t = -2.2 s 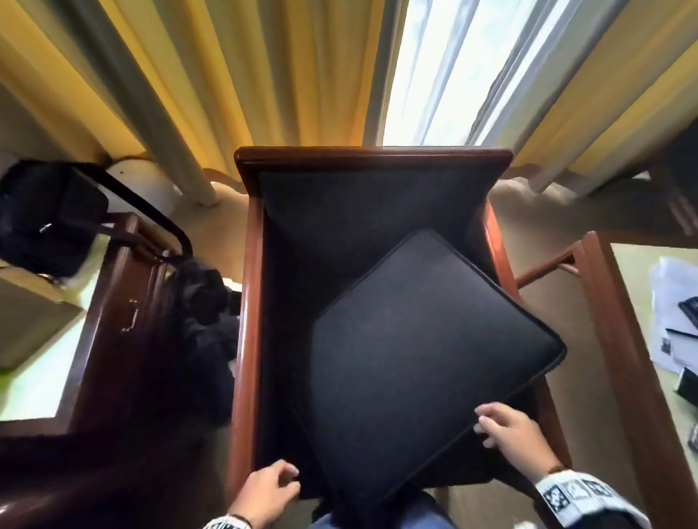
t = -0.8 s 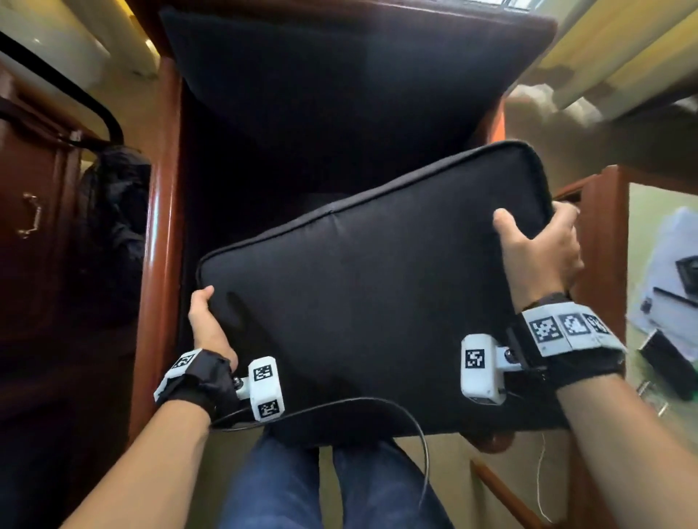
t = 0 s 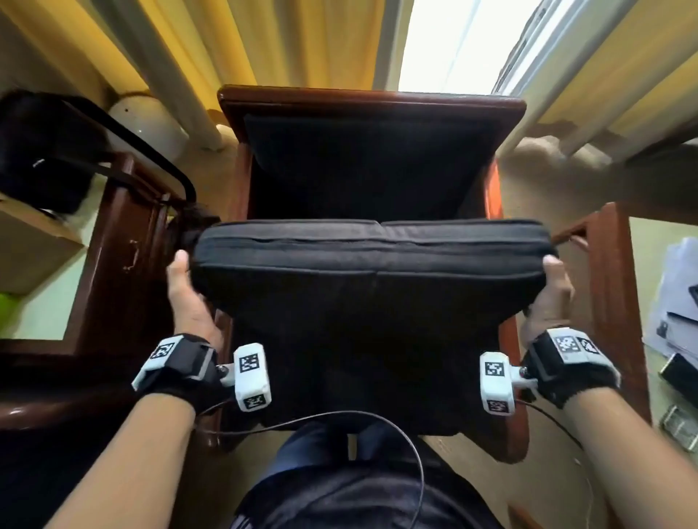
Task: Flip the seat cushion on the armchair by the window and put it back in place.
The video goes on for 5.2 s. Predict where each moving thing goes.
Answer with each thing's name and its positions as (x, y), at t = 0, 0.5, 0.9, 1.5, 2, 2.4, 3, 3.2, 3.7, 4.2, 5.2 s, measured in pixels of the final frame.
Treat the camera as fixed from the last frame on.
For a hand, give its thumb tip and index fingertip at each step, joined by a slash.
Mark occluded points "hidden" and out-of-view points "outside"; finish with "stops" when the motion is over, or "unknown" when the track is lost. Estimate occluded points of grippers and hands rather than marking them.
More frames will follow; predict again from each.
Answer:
dark gray armchair cushion: (369, 316) (368, 334) (370, 342) (378, 376) (394, 290) (394, 322) (419, 330) (434, 332) (442, 316) (368, 322) (367, 295)
left hand: (201, 251)/(238, 260) (235, 274)/(231, 278) (225, 284)/(223, 290) (269, 382)/(255, 276) (250, 307)/(237, 169) (358, 309)/(358, 217) (373, 317)/(355, 206) (321, 339)/(292, 237) (386, 319)/(341, 229) (434, 309)/(427, 233) (187, 215)/(182, 229)
right hand: (543, 253)/(527, 258) (382, 276)/(403, 245) (310, 319)/(318, 263) (381, 354)/(399, 314) (515, 345)/(551, 259) (492, 325)/(526, 270) (432, 274)/(445, 227) (436, 319)/(467, 224) (497, 310)/(537, 227) (518, 305)/(517, 241) (571, 211)/(548, 232)

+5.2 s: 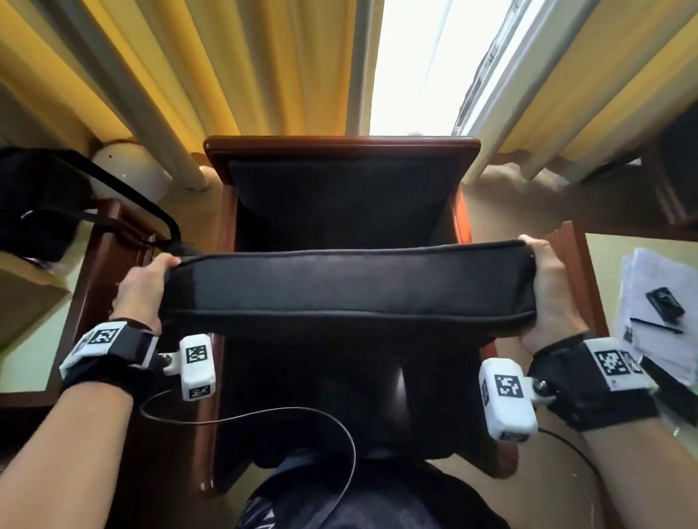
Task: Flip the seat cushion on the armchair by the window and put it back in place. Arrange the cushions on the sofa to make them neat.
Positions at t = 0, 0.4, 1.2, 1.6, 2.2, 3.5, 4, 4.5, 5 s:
dark gray armchair cushion: (351, 322) (354, 235) (351, 202) (350, 208) (350, 215) hidden hidden hidden hidden
left hand: (178, 257)/(172, 271) (213, 175)/(187, 191) (271, 181)/(223, 174) (262, 189)/(218, 183) unknown
right hand: (519, 237)/(501, 255) (526, 172)/(494, 195) (423, 171)/(468, 174) (439, 184)/(480, 181) unknown

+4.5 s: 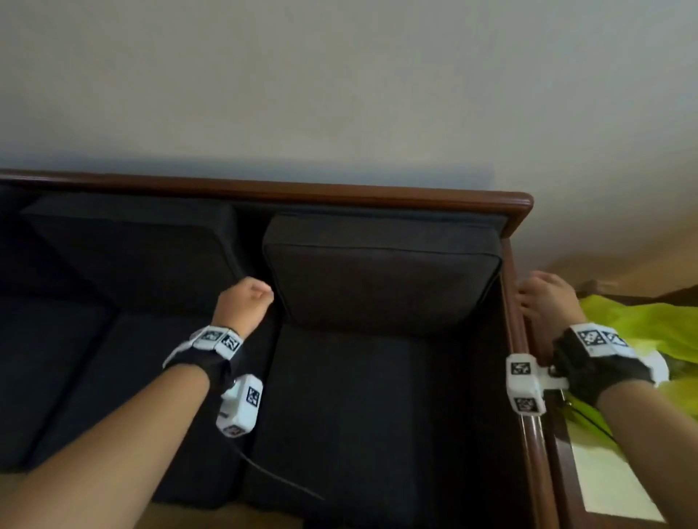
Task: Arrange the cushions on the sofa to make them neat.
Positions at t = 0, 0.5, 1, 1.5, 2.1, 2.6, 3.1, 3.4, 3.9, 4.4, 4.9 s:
dark gray sofa back cushion: (380, 278) (383, 273) (385, 274) (365, 274) stops
dark gray sofa back cushion: (142, 256) (142, 256) (142, 256) (142, 256) (142, 256) (142, 256) (142, 256) (150, 253) (167, 257) (155, 260) (155, 260)
left hand: (271, 297)/(270, 296) (275, 235)/(262, 243) (278, 236)/(264, 242) unknown
right hand: (523, 285)/(521, 279) (470, 241)/(484, 245) (479, 252)/(484, 256) unknown

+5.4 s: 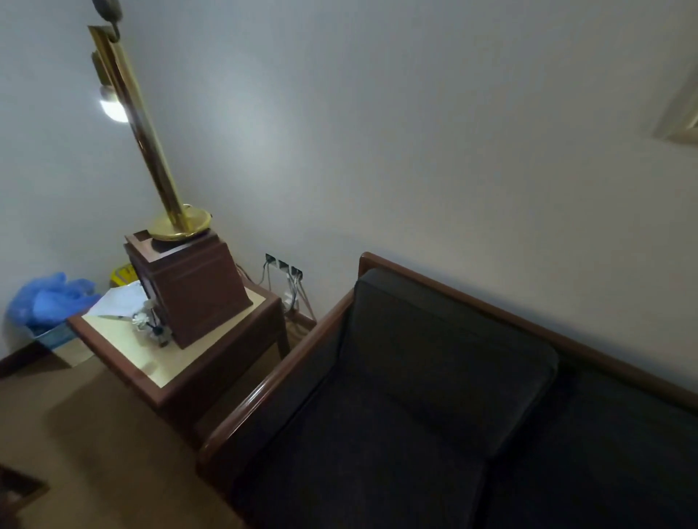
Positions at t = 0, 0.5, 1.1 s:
dark gray sofa back cushion: (442, 362) (442, 362) (430, 349)

